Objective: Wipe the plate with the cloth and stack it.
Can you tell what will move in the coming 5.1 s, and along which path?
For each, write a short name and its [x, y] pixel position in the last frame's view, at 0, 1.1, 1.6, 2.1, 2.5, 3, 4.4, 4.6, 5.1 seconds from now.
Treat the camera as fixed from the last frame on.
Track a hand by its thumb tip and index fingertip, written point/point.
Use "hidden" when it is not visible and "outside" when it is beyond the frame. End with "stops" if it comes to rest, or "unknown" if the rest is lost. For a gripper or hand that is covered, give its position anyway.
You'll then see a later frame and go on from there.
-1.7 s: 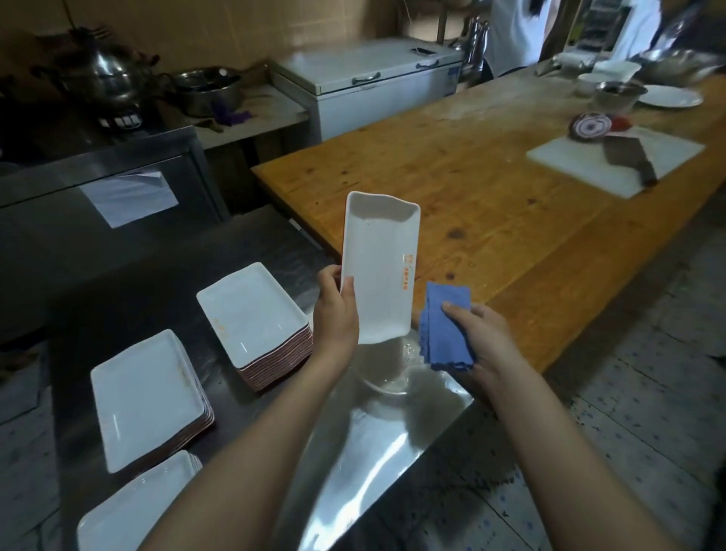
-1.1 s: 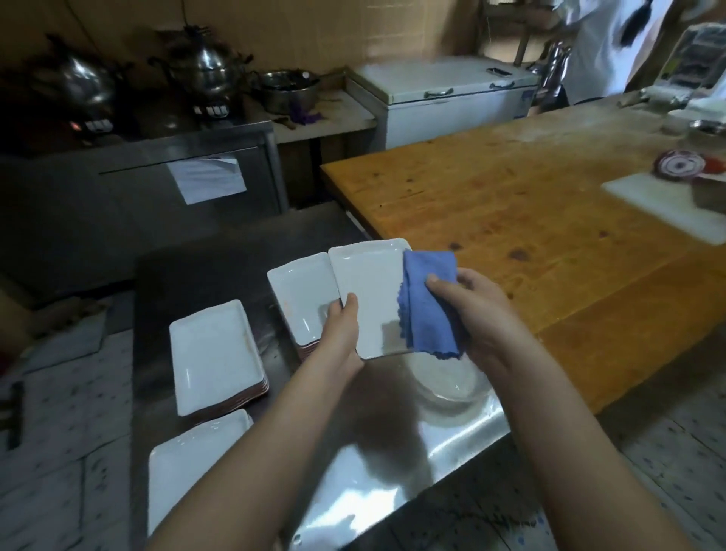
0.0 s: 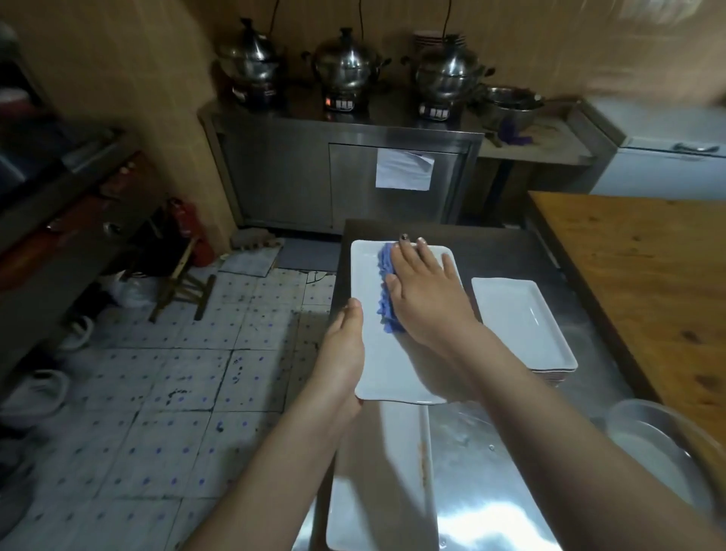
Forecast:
blue cloth: [390, 286] [420, 329] [387, 312] [372, 345] [439, 382] [410, 408] [454, 439] [470, 411] [439, 430]
white rectangular plate: [399, 324] [393, 299] [426, 315] [423, 318] [412, 349] [437, 371] [468, 406] [458, 406] [436, 388]
left hand: [357, 296]/[380, 302] [348, 276]/[371, 283] [370, 287]/[397, 294] [358, 312]/[388, 312] [367, 337]/[393, 350] [389, 374]/[412, 371] [420, 429]/[452, 433] [416, 425]/[451, 438] [392, 410]/[414, 403]
right hand: [390, 270]/[394, 237] [425, 317]/[436, 273] [389, 303]/[390, 258] [364, 348]/[363, 299] [447, 369]/[441, 320] [416, 408]/[407, 346] [445, 469]/[442, 397] [473, 433]/[474, 369] [457, 415]/[457, 382]

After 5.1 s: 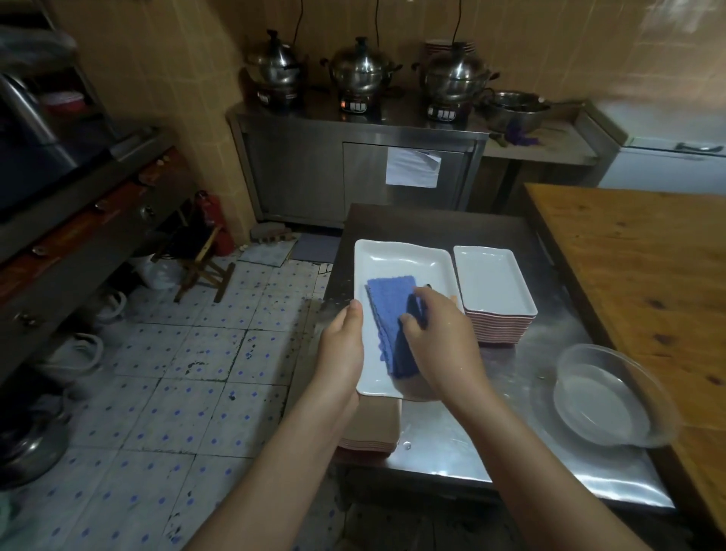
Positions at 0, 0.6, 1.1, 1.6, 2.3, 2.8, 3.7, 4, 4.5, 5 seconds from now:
blue cloth: [394, 323] [391, 344] [394, 369] [382, 373] [400, 317] [414, 298] [412, 267] [417, 283] [412, 312] [386, 288]
white rectangular plate: [406, 318] [370, 355] [360, 377] [356, 385] [365, 407] stops
white rectangular plate: [381, 278] [381, 278] [381, 278] [381, 278] [381, 278] [381, 257] [393, 232] [419, 239] [475, 278] [405, 256]
left hand: [356, 298]/[375, 302] [328, 334]/[347, 342] [323, 354]/[326, 377] [328, 363]/[314, 383] [352, 295]/[345, 302] [365, 286]/[356, 289] [375, 260]/[373, 265] [383, 262]/[386, 268] [397, 274]/[416, 277] [356, 256]/[374, 269]
right hand: [406, 309]/[410, 289] [395, 331]/[389, 329] [395, 355]/[394, 357] [382, 358]/[380, 360] [397, 301]/[398, 305] [411, 286]/[413, 290] [408, 252]/[414, 247] [416, 275]/[424, 258] [413, 305]/[404, 271] [390, 297]/[385, 258]

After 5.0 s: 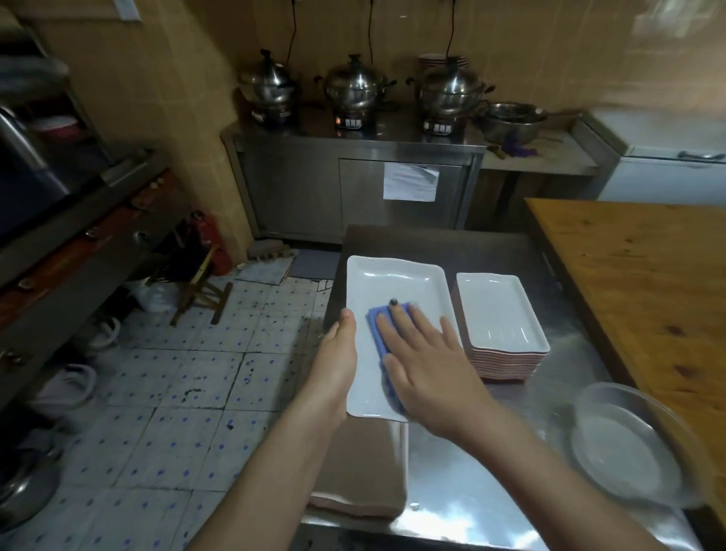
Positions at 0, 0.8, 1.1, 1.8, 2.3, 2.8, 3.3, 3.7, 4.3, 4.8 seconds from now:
blue cloth: [382, 341] [360, 332] [377, 291] [359, 333] [327, 317] [333, 303] [344, 298] [337, 306] [363, 356] [396, 407]
white rectangular plate: [399, 335] [342, 330] [354, 330] [330, 307] [354, 335] [361, 333] [354, 341] [348, 340] [347, 348] [347, 428]
left hand: [348, 305]/[369, 316] [308, 301]/[331, 308] [317, 304]/[340, 311] [295, 283]/[318, 290] [313, 301]/[334, 304] [320, 303]/[342, 305] [318, 308]/[339, 315] [313, 308]/[333, 315] [314, 318]/[337, 322] [309, 386]/[326, 395]
right hand: [386, 353]/[380, 305] [358, 333]/[363, 293] [378, 281]/[389, 250] [363, 337]/[373, 290] [321, 337]/[331, 295] [331, 319]/[336, 281] [342, 313]/[347, 277] [334, 322]/[341, 286] [364, 334]/[382, 312] [397, 367]/[397, 358]

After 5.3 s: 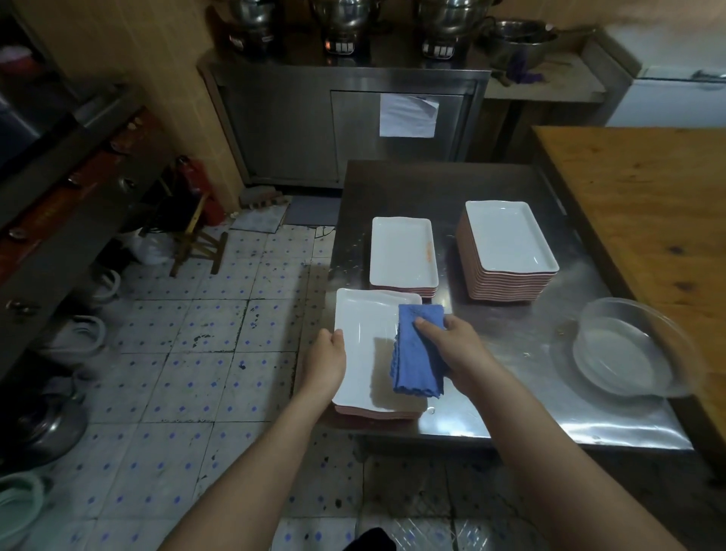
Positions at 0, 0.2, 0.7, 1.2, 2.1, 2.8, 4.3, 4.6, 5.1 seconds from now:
blue cloth: [417, 350] [411, 349] [407, 322] [411, 276] [452, 247] [660, 297] [415, 265] [335, 234] [308, 218]
white rectangular plate: [378, 351] [379, 353] [383, 360] [386, 373] stops
white rectangular plate: [404, 252] [404, 252] [404, 252] [396, 246] [395, 228] [574, 230] [426, 241] [379, 241] [365, 238]
left hand: [335, 328]/[339, 349] [338, 329]/[336, 350] [349, 323]/[331, 335] [378, 250]/[361, 254] [365, 223]/[363, 237] [536, 215]/[539, 220] [385, 229]/[401, 237] [325, 222]/[359, 240] [306, 220]/[341, 232]
right hand: [415, 315]/[417, 323] [408, 316]/[412, 322] [402, 295]/[404, 302] [407, 252]/[411, 259] [452, 220]/[451, 228] [657, 262]/[653, 271] [420, 248]/[427, 214] [336, 228]/[337, 192] [311, 226]/[304, 185]

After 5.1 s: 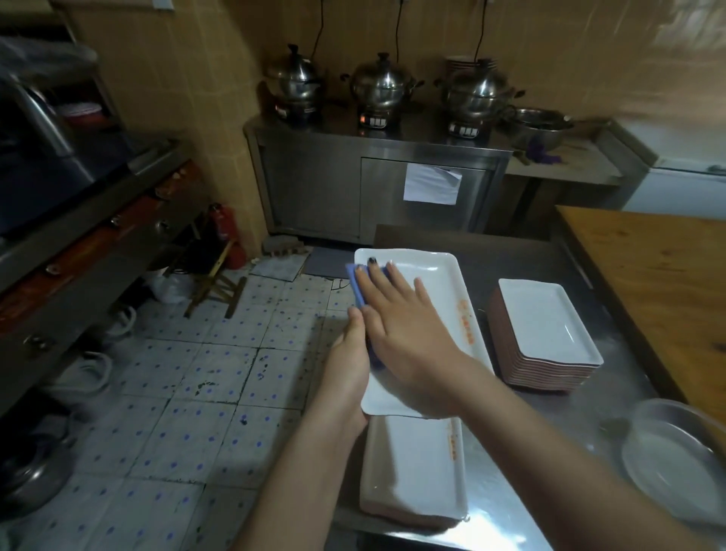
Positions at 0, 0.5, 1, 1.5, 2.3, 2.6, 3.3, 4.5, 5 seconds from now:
blue cloth: [358, 298] [408, 339] [410, 345] [421, 260] [450, 284] [387, 325] [405, 294] [438, 376] [478, 428]
white rectangular plate: [422, 329] [400, 331] [398, 318] [429, 333] [431, 335] [419, 329] [437, 337] [431, 359] [437, 421]
left hand: [359, 302]/[391, 315] [353, 303]/[378, 313] [351, 287]/[379, 298] [378, 299]/[405, 307] [381, 301]/[407, 318] [362, 297]/[391, 313] [379, 303]/[406, 322] [383, 333]/[404, 341] [395, 391]/[408, 397]
right hand: [362, 307]/[357, 264] [403, 348]/[409, 296] [408, 358]/[415, 306] [416, 277]/[422, 239] [447, 290]/[458, 256] [387, 354]/[384, 304] [404, 313]/[404, 270] [439, 358]/[447, 330] [475, 390]/[472, 382]

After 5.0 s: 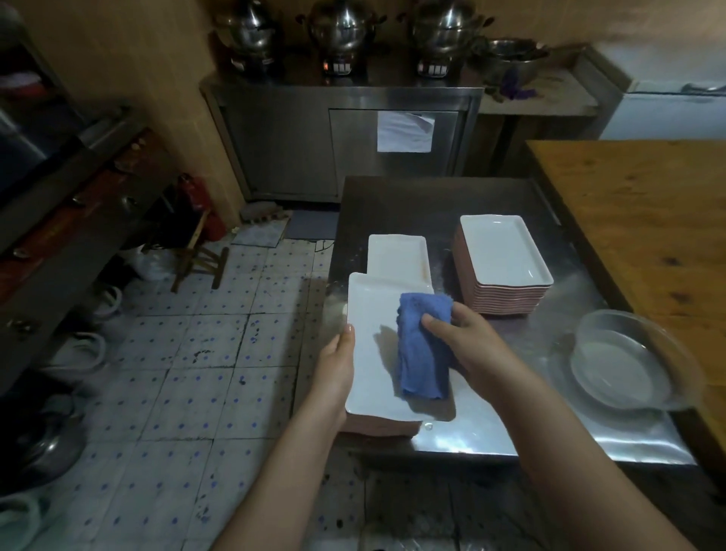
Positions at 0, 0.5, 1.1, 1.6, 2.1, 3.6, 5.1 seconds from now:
blue cloth: [423, 345] [425, 360] [405, 345] [406, 291] [425, 280] [712, 321] [358, 247]
white rectangular plate: [391, 347] [382, 361] stops
white rectangular plate: [398, 259] [398, 259] [398, 259] [388, 253] [386, 250] [686, 242] [403, 246]
left hand: [348, 323]/[364, 328] [342, 343]/[350, 367] [341, 343]/[337, 339] [374, 275]/[361, 280] [360, 265]/[359, 272] [626, 243]/[627, 240] [347, 234]/[371, 245]
right hand: [419, 312]/[417, 306] [422, 335]/[420, 334] [401, 324]/[400, 323] [403, 272]/[405, 275] [424, 262]/[423, 264] [717, 295]/[714, 297] [361, 248]/[356, 209]

